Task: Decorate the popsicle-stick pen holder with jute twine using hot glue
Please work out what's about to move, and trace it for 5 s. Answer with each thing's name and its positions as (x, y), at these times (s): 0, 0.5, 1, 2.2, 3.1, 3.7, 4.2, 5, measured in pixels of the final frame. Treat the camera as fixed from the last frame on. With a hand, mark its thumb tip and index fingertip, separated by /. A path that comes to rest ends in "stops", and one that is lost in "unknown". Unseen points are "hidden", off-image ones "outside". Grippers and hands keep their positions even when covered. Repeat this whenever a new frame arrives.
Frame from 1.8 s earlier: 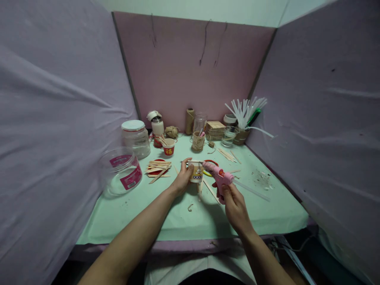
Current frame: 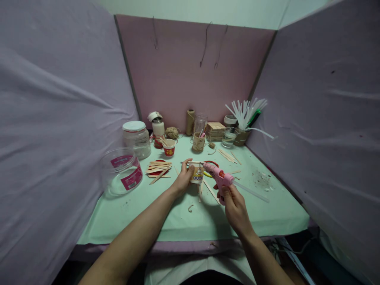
small printed paper cup: (197, 173) (197, 173) (194, 170) (192, 167) stops
pink hot glue gun: (221, 179) (221, 179) (220, 183) (214, 190) (214, 190) (215, 190) (216, 190) (265, 190)
left hand: (192, 163)/(192, 159) (193, 163)/(192, 160) (189, 160)/(190, 162) (186, 158)/(187, 159) stops
right hand: (222, 183)/(215, 189) (223, 183)/(216, 189) (224, 189)/(214, 191) (218, 196)/(211, 202) (217, 197)/(212, 203) (218, 197)/(213, 203) (219, 197)/(214, 203) (263, 191)/(270, 187)

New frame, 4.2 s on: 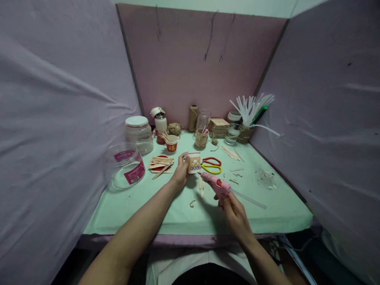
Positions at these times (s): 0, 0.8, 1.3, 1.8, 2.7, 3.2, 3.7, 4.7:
pink hot glue gun: (218, 186) (267, 188) (271, 191) stops
wooden popsicle stick: (214, 187) (214, 187) (210, 184) (208, 160) (203, 159) (199, 159) stops
right hand: (221, 193)/(216, 199) (266, 188)/(273, 185) (217, 190)/(217, 194) (206, 162)/(207, 165) (201, 159)/(203, 164) (199, 159)/(199, 163) stops

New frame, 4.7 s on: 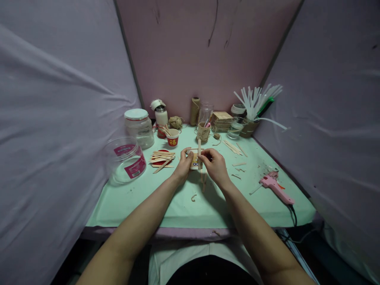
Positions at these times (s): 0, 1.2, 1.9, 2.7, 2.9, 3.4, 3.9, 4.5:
wooden popsicle stick: (199, 154) (199, 153) (200, 152) (198, 150) (193, 150) (193, 154) stops
right hand: (200, 155)/(201, 155) (201, 157)/(199, 160) (201, 156)/(198, 159) (201, 155)/(199, 157) (200, 158)/(199, 148) (197, 164)/(194, 154) (196, 164)/(193, 155) (197, 165)/(190, 157)

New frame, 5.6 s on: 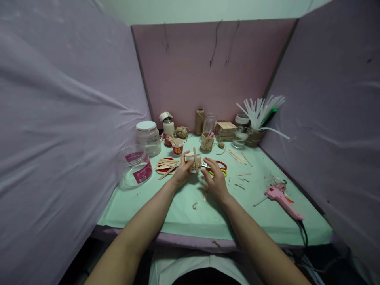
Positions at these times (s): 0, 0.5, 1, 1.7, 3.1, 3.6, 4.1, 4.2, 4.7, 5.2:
small printed paper cup: (194, 163) (200, 172) (201, 173) (201, 173) (193, 165) (192, 165) (194, 163) (195, 165) (194, 168) (197, 169)
wooden popsicle stick: (195, 160) (206, 168) (208, 170) (208, 170) (196, 160) (195, 161) (194, 160) (195, 162) (192, 168) (192, 166)
left hand: (194, 159)/(190, 151) (204, 168)/(200, 159) (206, 170)/(200, 160) (206, 170)/(200, 159) (195, 158)/(189, 159) (194, 159)/(189, 159) (194, 162)/(190, 153) (196, 163)/(192, 153) (193, 159)/(190, 153) (194, 165)/(194, 164)
right hand: (203, 169)/(203, 159) (209, 163)/(206, 163) (208, 161)/(208, 167) (209, 161)/(208, 167) (201, 171)/(196, 168) (200, 171)/(196, 169) (198, 172)/(199, 162) (198, 173)/(199, 163) (195, 176)/(197, 166) (197, 176)/(200, 167)

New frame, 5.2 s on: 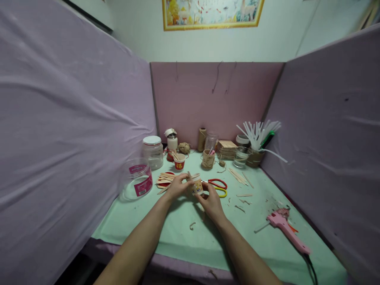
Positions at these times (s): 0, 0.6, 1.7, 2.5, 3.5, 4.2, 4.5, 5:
small printed paper cup: (197, 186) (197, 183) (193, 178) (193, 180) (197, 184) (192, 179) stops
wooden popsicle stick: (192, 183) (195, 178) (192, 172) (192, 174) (199, 179) (191, 174) stops
wooden popsicle stick: hidden hidden (210, 190) (210, 185) (203, 180) (194, 176) stops
left hand: (194, 181)/(194, 180) (200, 184)/(196, 175) (196, 179)/(192, 174) (197, 180)/(194, 177) (203, 188)/(197, 180) (197, 179)/(192, 175) stops
right hand: (196, 193)/(200, 184) (196, 192)/(202, 181) (208, 187)/(210, 187) (210, 175)/(205, 179) (202, 180)/(203, 181) (199, 185)/(197, 180) (197, 187)/(194, 177) (197, 186)/(194, 178)

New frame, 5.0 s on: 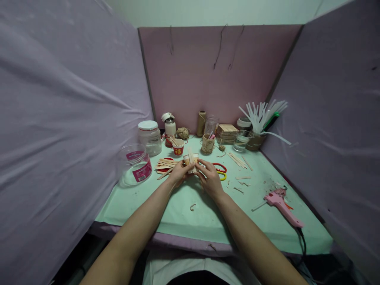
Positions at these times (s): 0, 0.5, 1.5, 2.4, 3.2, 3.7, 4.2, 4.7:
wooden popsicle stick: (190, 159) (191, 158) (195, 168) stops
wooden popsicle stick: (192, 159) (194, 158) (198, 168) (198, 169) (198, 169) (197, 168) (202, 167) (202, 166)
left hand: (196, 163)/(193, 161) (195, 166)/(189, 156) (197, 177)/(195, 161) stops

